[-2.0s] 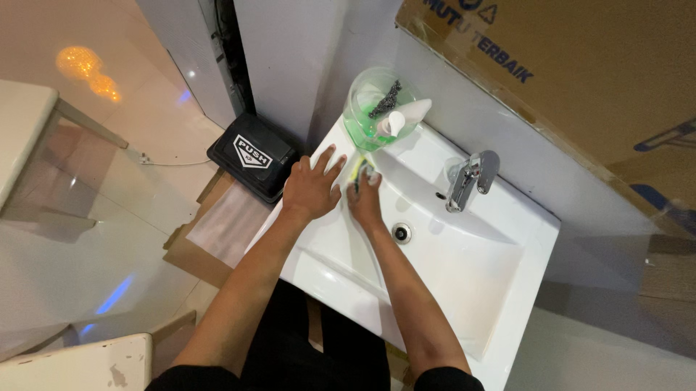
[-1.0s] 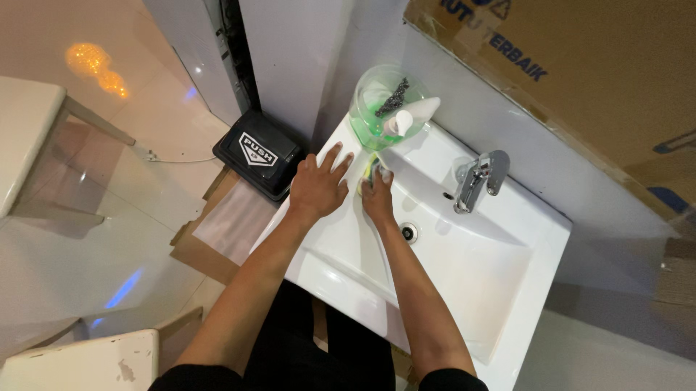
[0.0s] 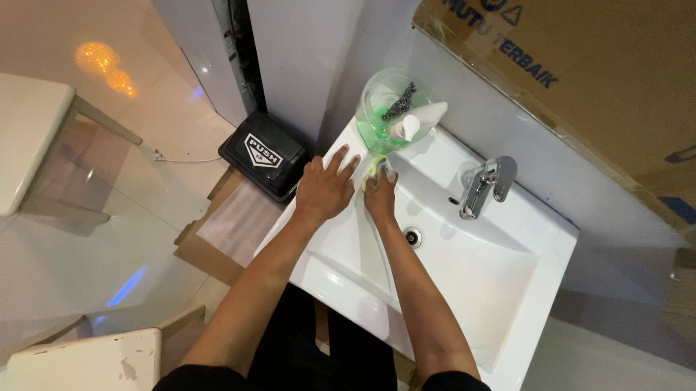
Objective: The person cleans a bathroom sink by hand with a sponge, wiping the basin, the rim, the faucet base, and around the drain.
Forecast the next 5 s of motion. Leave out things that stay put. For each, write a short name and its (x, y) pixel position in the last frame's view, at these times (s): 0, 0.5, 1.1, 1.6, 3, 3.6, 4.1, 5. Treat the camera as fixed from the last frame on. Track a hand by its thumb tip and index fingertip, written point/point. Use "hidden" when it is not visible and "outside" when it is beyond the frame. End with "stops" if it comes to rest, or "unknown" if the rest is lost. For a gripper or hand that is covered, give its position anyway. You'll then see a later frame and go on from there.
yellow and green sponge: (375, 171) (357, 184) (364, 190) (344, 210) (413, 207) (456, 252) (434, 270) (345, 233)
left hand: (349, 184)/(356, 157) (347, 182)/(355, 158) (334, 185)/(350, 158) (336, 183)/(349, 157) (353, 185)/(352, 156) (349, 198)/(350, 168) (327, 237)/(334, 204) (320, 257)/(325, 231)
right hand: (370, 177)/(383, 161) (350, 199)/(359, 178) (359, 195)/(370, 179) (339, 227)/(346, 205) (415, 228)/(412, 211) (437, 262)/(449, 252) (418, 286)/(432, 265) (336, 249)/(352, 223)

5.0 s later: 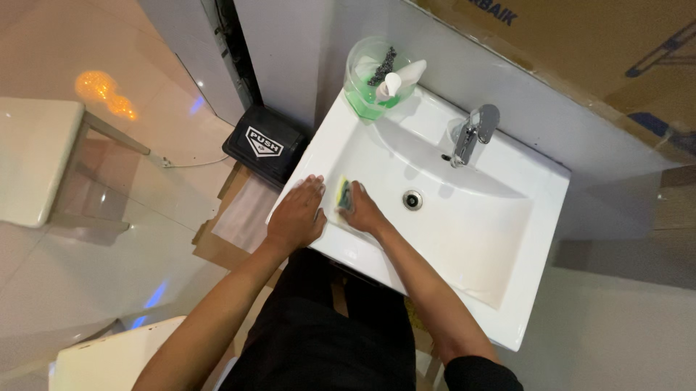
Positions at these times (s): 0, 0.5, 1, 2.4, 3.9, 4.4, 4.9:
yellow and green sponge: (344, 195) (353, 206) (339, 185) (331, 207) (336, 218) (355, 219) (362, 222)
right hand: (337, 211)/(349, 187) (348, 199)/(361, 191) (334, 198)/(340, 185) (335, 220)/(333, 206) (346, 227)/(337, 216) (358, 231)/(360, 217) (363, 234)/(363, 204)

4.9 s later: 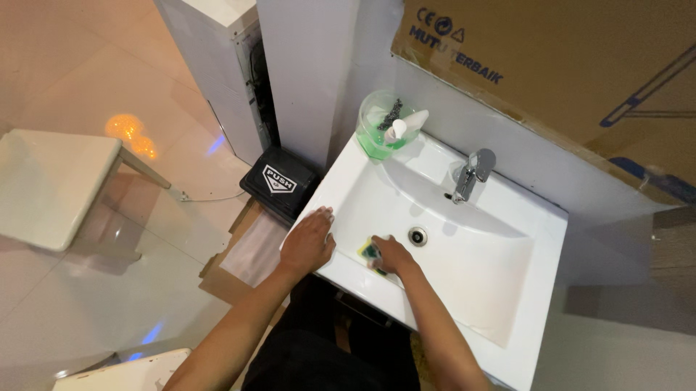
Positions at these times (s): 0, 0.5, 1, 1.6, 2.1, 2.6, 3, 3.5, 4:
yellow and green sponge: (371, 254) (380, 238) (392, 254) (378, 256) (384, 246) (393, 256) (383, 257) (389, 254) (414, 264)
right hand: (372, 266)/(373, 237) (379, 240)/(388, 225) (393, 261)/(391, 239) (383, 271)/(379, 251) (387, 253)/(387, 240) (397, 264)/(396, 248) (387, 268)/(384, 250) (394, 263)/(390, 247) (417, 273)/(413, 259)

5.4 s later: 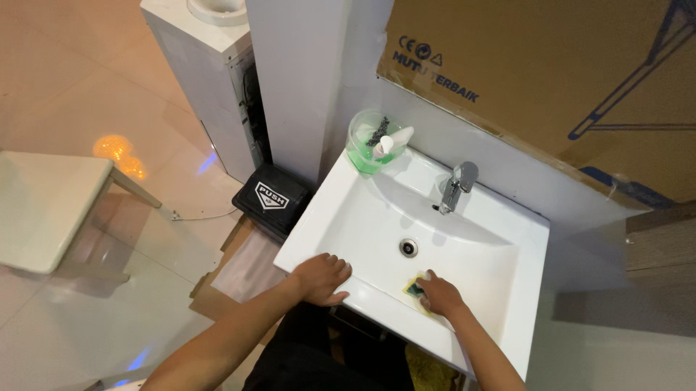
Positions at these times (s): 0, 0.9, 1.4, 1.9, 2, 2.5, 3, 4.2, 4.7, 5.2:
yellow and green sponge: (418, 292) (415, 298) (426, 300) (426, 299) (427, 300) (436, 293) (442, 304) (446, 282) (447, 307) (449, 282)
left hand: (346, 296)/(344, 268) (379, 311)/(368, 297) (383, 306)/(370, 297) (386, 303)/(373, 296) (388, 303)/(374, 296) (393, 303)/(379, 297) (398, 299)/(383, 296) stops
right hand: (424, 302)/(418, 283) (424, 311)/(416, 291) (434, 308)/(432, 294) (431, 309)/(431, 295) (434, 314)/(431, 297) (443, 300)/(439, 285) (450, 315)/(444, 299) (451, 292)/(451, 281) (460, 318)/(451, 304) (458, 290)/(455, 280)

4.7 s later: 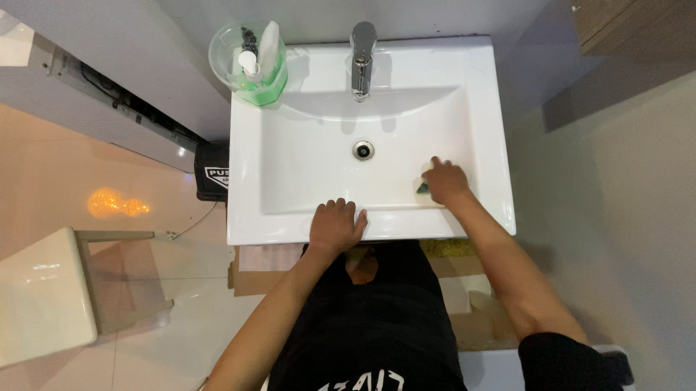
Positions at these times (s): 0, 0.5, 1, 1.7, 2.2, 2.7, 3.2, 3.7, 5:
yellow and green sponge: (424, 187) (418, 162) (429, 185) (420, 180) (439, 143) (423, 168) (433, 130) (419, 159) (428, 140)
right hand: (440, 191)/(428, 182) (430, 165)/(423, 157) (448, 185)/(435, 178) (432, 188)/(425, 178) (452, 150)/(451, 142) (438, 171)/(431, 168) (444, 137)/(443, 128) (434, 164)/(426, 156) (442, 154)/(441, 137)

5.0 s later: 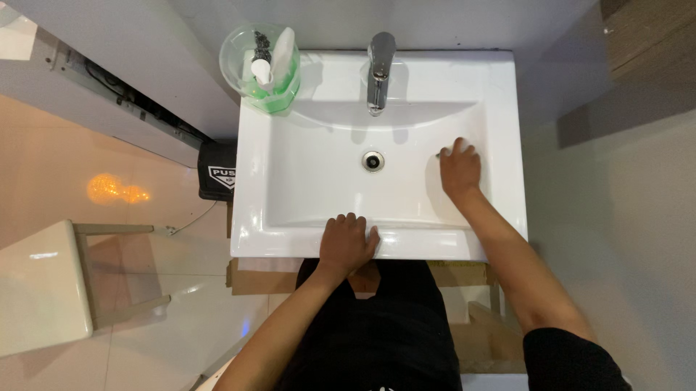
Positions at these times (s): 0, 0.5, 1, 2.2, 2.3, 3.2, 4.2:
yellow and green sponge: (439, 155) (414, 150) (422, 170) (420, 170) (416, 165) (417, 181) (376, 194)
left hand: (374, 229)/(358, 239) (375, 228)/(360, 236) (376, 228)/(360, 235) (377, 228)/(362, 234) (377, 228)/(362, 234) (377, 228)/(362, 236) (394, 211)/(381, 211)
right hand: (453, 170)/(452, 152) (425, 162)/(421, 147) (436, 177)/(430, 162) (432, 179)/(427, 164) (426, 176)/(424, 160) (426, 190)/(419, 173) (429, 203)/(438, 211)

